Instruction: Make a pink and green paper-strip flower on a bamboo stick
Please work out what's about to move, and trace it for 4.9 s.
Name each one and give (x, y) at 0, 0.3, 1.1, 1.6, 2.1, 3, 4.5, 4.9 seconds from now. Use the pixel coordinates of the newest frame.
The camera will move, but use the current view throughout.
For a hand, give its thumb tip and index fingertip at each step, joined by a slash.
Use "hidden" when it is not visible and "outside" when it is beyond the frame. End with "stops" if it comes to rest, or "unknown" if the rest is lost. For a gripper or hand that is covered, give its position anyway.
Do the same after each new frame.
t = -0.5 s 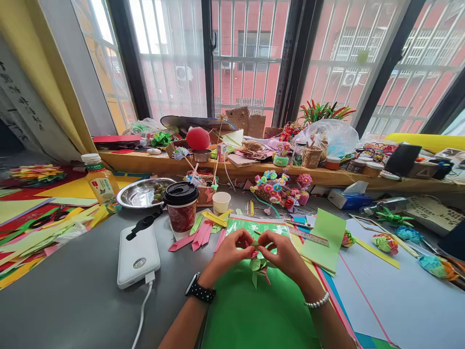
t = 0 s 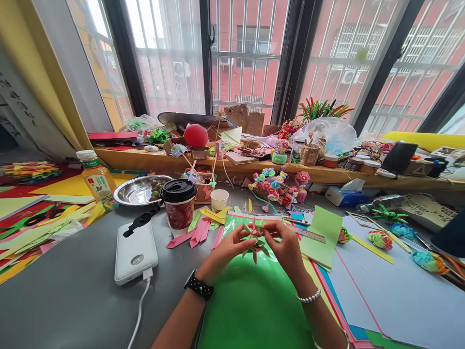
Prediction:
pink and green paper flower: (254, 240) (254, 240) (247, 249) stops
left hand: (257, 240)/(259, 228) (259, 244)/(261, 228) (249, 235)/(254, 238) (249, 235)/(248, 237) (247, 233)/(243, 236) unknown
right hand: (264, 230)/(262, 231) (261, 234)/(257, 228) (256, 240)/(249, 236) (255, 241)/(248, 238) (254, 242)/(247, 241) (255, 241)/(246, 239) (259, 238)/(253, 237) (257, 241)/(253, 241)

